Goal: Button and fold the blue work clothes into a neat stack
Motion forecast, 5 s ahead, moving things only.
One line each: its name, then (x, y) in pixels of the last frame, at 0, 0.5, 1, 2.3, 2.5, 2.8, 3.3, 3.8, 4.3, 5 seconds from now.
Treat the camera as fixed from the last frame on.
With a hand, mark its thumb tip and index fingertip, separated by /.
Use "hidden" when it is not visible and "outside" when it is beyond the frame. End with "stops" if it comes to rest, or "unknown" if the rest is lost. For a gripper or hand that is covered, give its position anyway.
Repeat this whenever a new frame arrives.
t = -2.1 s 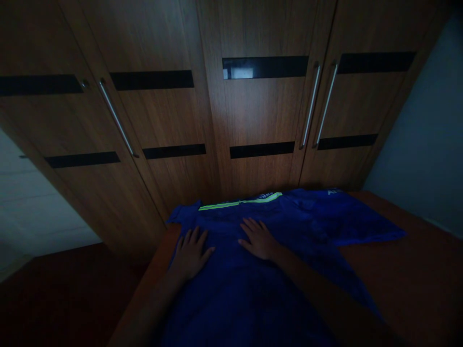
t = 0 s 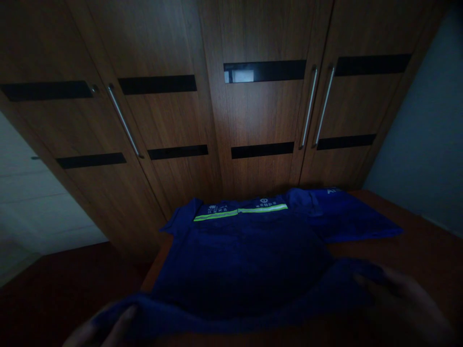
blue work shirt with reflective stripes: hidden (246, 244) (244, 247) (241, 254) (242, 254) (242, 254) (240, 258) (244, 266) stops

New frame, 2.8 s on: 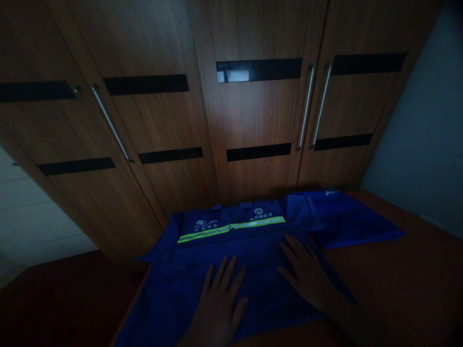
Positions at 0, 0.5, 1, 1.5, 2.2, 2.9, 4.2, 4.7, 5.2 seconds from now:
blue work shirt with reflective stripes: (239, 265) (237, 269) (241, 278) (241, 277) (241, 277) (242, 277) (237, 282) stops
left hand: (243, 298)/(248, 270) (231, 313)/(232, 277) (230, 338)/(229, 298) (227, 285)/(226, 260) (226, 286)/(226, 261) (227, 286)/(228, 262) (172, 248)/(165, 238) (149, 251)/(151, 254) (142, 253)/(144, 250)
right hand: (282, 267)/(281, 245) (291, 272)/(289, 247) (311, 269)/(307, 251) (311, 213)/(313, 214) (315, 207)/(306, 207) (279, 257)/(275, 238) (269, 239)/(273, 227) (270, 238)/(273, 226) unknown

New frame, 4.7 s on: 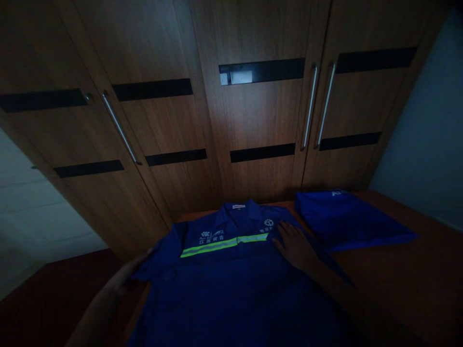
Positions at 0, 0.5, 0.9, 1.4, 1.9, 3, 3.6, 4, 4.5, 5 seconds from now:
blue work shirt with reflective stripes: (243, 280) (243, 282) (245, 282) (246, 282) (246, 282) (248, 275) (247, 267) (254, 302) stops
left hand: (157, 250)/(159, 253) (150, 252)/(152, 249) (198, 252)/(197, 233) (208, 260)/(203, 244) (207, 262)/(199, 246) (198, 226)/(195, 229) (191, 215)/(190, 212) (167, 306)/(176, 304) (158, 320)/(172, 319) (257, 319)/(262, 285)

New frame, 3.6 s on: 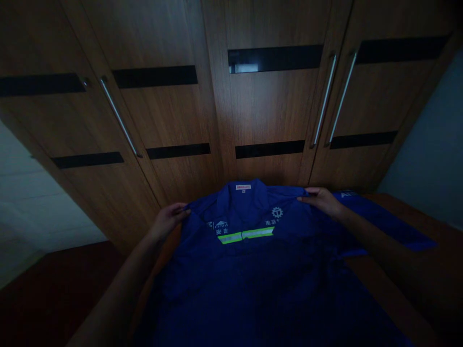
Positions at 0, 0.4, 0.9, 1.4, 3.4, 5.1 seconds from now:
blue work shirt with reflective stripes: (252, 270) (259, 307) (258, 307) (261, 305) (261, 306) (282, 298)
left hand: (192, 212)/(191, 209) (166, 309)/(175, 307) (156, 324)/(171, 323) (261, 327)/(267, 290) (273, 336)/(274, 292) outside/(285, 309)
right hand: (299, 199)/(297, 198) (349, 282)/(333, 280) (362, 284)/(340, 281) (276, 327)/(263, 290) (356, 269)/(336, 274) unknown

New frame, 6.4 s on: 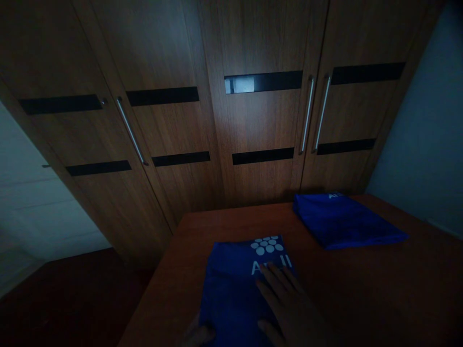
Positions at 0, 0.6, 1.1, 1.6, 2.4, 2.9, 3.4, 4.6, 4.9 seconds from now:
blue work shirt with reflective stripes: (250, 294) (250, 293) (251, 288) (257, 287) (265, 285) (333, 214) (337, 214) (345, 214) (345, 214)
right hand: (263, 326)/(253, 284) (263, 295)/(257, 265) (263, 283)/(257, 255) (292, 279)/(295, 259) (303, 292)/(298, 257) (362, 210)/(356, 192) (364, 219)/(365, 210) (261, 250)/(254, 252) (262, 251)/(255, 251)

